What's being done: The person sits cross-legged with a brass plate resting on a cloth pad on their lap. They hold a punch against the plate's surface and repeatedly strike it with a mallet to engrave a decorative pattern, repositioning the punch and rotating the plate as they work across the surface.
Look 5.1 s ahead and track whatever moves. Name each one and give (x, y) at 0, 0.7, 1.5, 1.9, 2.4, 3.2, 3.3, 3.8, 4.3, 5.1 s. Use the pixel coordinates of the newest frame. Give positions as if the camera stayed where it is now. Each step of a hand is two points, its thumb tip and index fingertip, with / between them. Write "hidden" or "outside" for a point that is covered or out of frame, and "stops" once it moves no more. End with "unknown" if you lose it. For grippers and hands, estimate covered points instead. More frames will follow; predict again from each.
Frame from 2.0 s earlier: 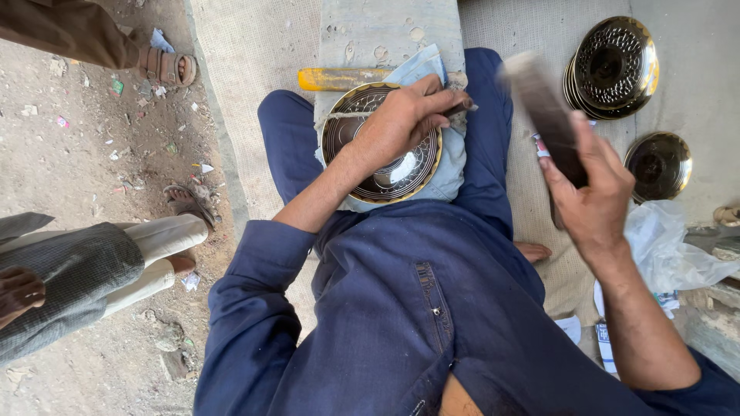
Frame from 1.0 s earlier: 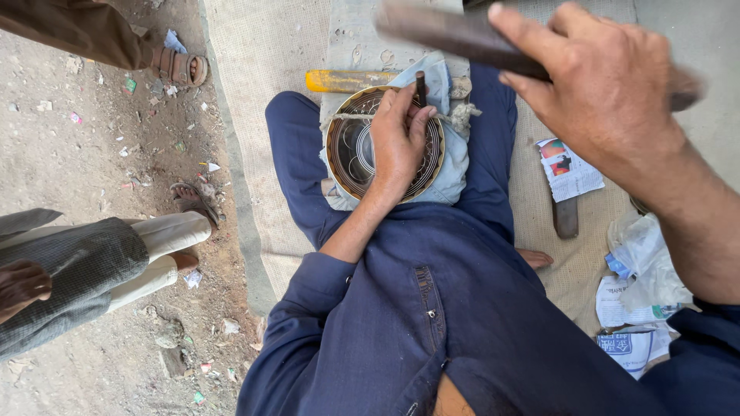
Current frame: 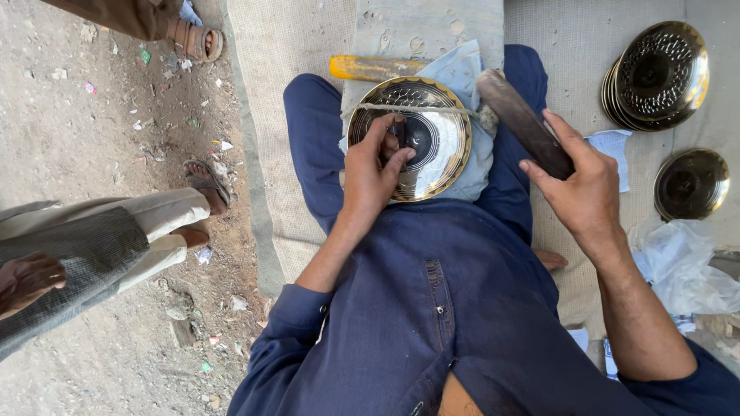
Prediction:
dark wooden mallet stick: (546, 150) (504, 101) (524, 207) (534, 199) (543, 149) (517, 216) (529, 222) (533, 198) (514, 157) (471, 95)
small dark metal punch: (399, 134) (400, 142) (442, 162) (436, 159) (418, 148) (436, 171) (432, 176) (428, 150) (409, 141) (375, 141)
left hand: (412, 151)/(398, 117) (415, 156)/(395, 128) (433, 176)/(457, 150) (429, 178)/(447, 146) (422, 170)/(422, 133) (422, 184)/(447, 163) (417, 188)/(442, 169) (416, 166)/(440, 140) (407, 160)/(418, 127) (387, 154)/(370, 129)
right hand: (524, 167)/(549, 112) (469, 126)/(455, 65) (505, 216)/(530, 177) (513, 202)/(540, 163) (505, 170)/(502, 117) (499, 231)/(518, 190) (506, 222)/(541, 189) (507, 198)/(554, 159) (494, 177)/(500, 125) (438, 130)/(406, 80)

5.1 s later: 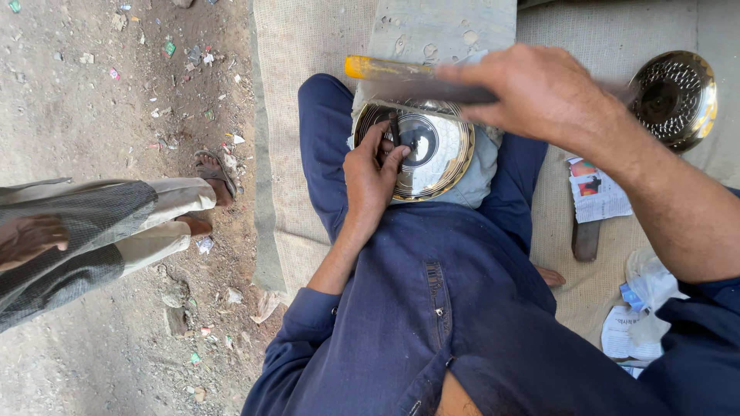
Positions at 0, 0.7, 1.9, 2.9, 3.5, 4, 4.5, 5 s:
dark wooden mallet stick: (497, 88) (512, 74) (529, 70) (488, 53) (556, 85) (559, 174) (524, 212) (548, 150)
small dark metal punch: (394, 134) (385, 136) (405, 122) (394, 124) (431, 117) (450, 134) (445, 154) (436, 132)
left hand: (405, 148)/(389, 121) (403, 144)/(383, 133) (414, 139)/(399, 107) (413, 136)/(391, 113) (435, 138)/(436, 97) (438, 152)/(467, 123) (432, 168)/(459, 150) (433, 152)/(450, 118)
right hand: (461, 122)/(433, 69) (463, 114)/(429, 66) (488, 107)/(464, 56) (452, 89)/(438, 17) (523, 120)/(531, 54) (526, 194)/(561, 153) (505, 223)/(534, 185) (517, 172)/(548, 123)

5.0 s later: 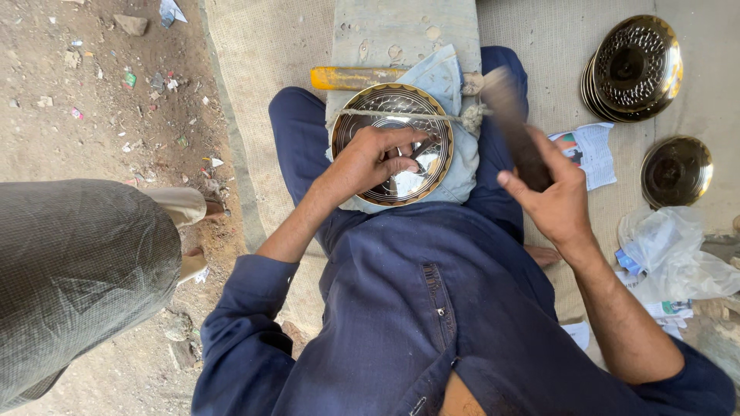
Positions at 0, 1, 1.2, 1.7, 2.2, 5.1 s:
dark wooden mallet stick: (526, 156) (538, 207) (540, 211) (550, 217) (550, 217) hidden
small dark metal punch: (417, 149) (408, 122) (411, 121) (401, 130) (426, 117) (385, 114)
left hand: (417, 169)/(430, 134) (417, 143)/(408, 108) (421, 144)/(413, 109) (411, 152)/(402, 118) (436, 140)/(423, 105) (398, 135)/(388, 101)
right hand: (500, 177)/(522, 127) (523, 227)/(547, 191) (534, 225)/(543, 191) (556, 206)/(561, 196) outside outside

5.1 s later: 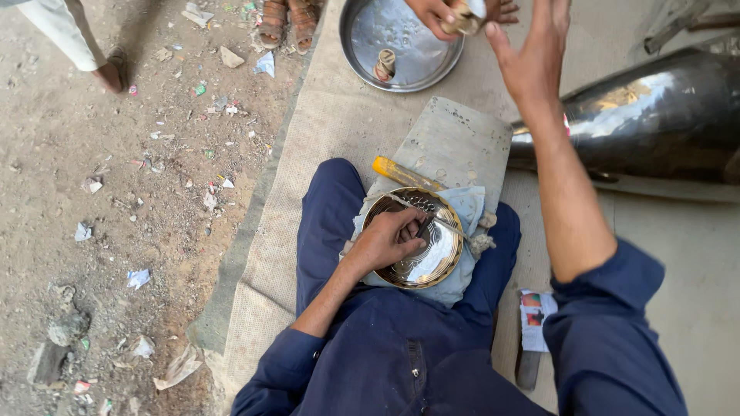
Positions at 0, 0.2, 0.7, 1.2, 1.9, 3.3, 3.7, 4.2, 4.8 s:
dark wooden mallet stick: hidden hidden hidden (537, 284) (505, 257) (500, 244) (512, 258) (513, 297) (482, 346)
small dark metal punch: (423, 226) (420, 225) (414, 222) (422, 252) (413, 246) (402, 247) (411, 249) (430, 264) (430, 287)
left hand: (427, 244)/(429, 219) (424, 239)/(423, 216) (423, 238)/(419, 213) (418, 268)/(430, 240) (415, 263)/(414, 235) (411, 261)/(401, 238) (415, 266)/(410, 240) (425, 277)/(441, 253) (416, 295)/(440, 284)
right hand: (477, 6)/outside (524, 160)/(541, 138) (468, 327)/(484, 321) (511, 286)/(535, 265) (480, 262)/(472, 221) (465, 253)/(452, 212) (477, 261)/(466, 221) (490, 310)/(510, 265) (467, 354)/(498, 329)

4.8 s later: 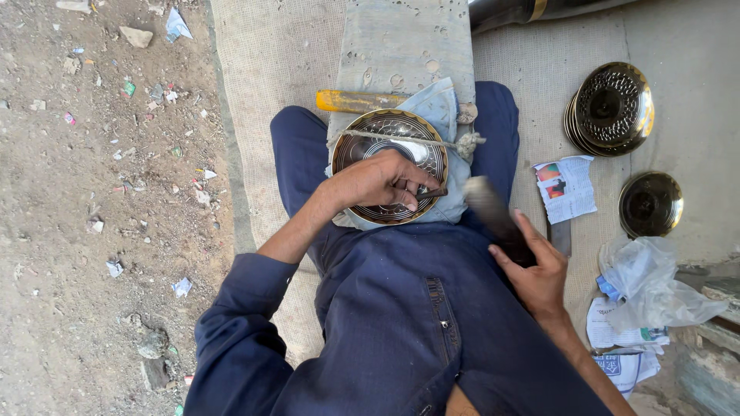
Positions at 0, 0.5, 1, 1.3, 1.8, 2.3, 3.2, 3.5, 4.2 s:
dark wooden mallet stick: (509, 233) (520, 225) (531, 202) (516, 192) (504, 113) (520, 107) (523, 207) (512, 233) (526, 196)
small dark metal punch: (430, 194) (423, 164) (429, 171) (421, 167) (398, 154) (406, 156) (435, 175) (436, 192) (429, 173)
left hand: (418, 209)/(441, 187) (419, 185)/(434, 154) (424, 187)/(443, 154) (423, 184)/(434, 150) (409, 173)/(395, 142) (416, 174)/(404, 142) (426, 194)/(446, 165) (423, 206)/(446, 188) (422, 191)/(439, 164)
right hand: (495, 247)/(521, 210) (500, 238)/(526, 199) (508, 217)/(535, 176) (501, 202)/(516, 152) (476, 135)/(459, 81) (496, 135)/(481, 75) (499, 236)/(517, 186) (496, 242)/(523, 206) (499, 213)/(523, 170)

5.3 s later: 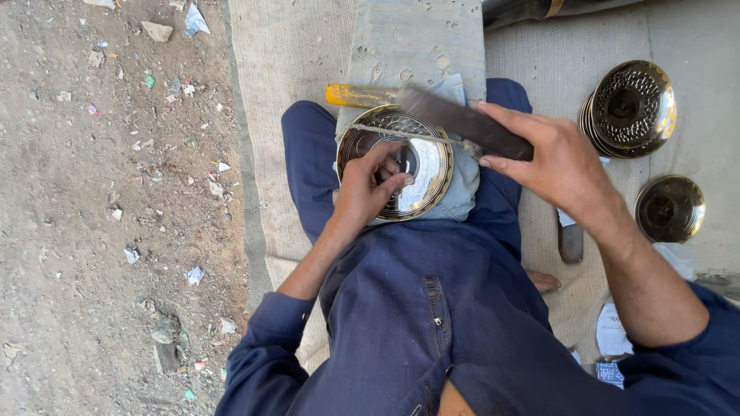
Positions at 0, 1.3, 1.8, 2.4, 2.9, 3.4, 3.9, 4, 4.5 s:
dark wooden mallet stick: (506, 139) (502, 233) (520, 244) (507, 235) (501, 223) (505, 170) (465, 110) (476, 117) (458, 96)
small dark metal punch: (404, 158) (430, 193) (425, 209) (424, 189) (425, 188) (407, 165) (379, 162) (374, 164) (365, 168)
left hand: (411, 178)/(405, 147) (416, 206)/(439, 188) (412, 215)/(436, 204) (414, 203)/(435, 183) (415, 203)/(435, 182) (405, 186)/(407, 157) (389, 177)/(374, 157) (385, 178)/(369, 164) (382, 176)/(357, 155)
right hand: (484, 166)/(480, 104) (487, 244)/(509, 207) (490, 244)/(517, 213) (487, 239)/(513, 203) (485, 235)/(503, 198) (480, 188)/(485, 138) (441, 141)/(423, 89) (442, 144)/(417, 98) (423, 133)/(391, 76)

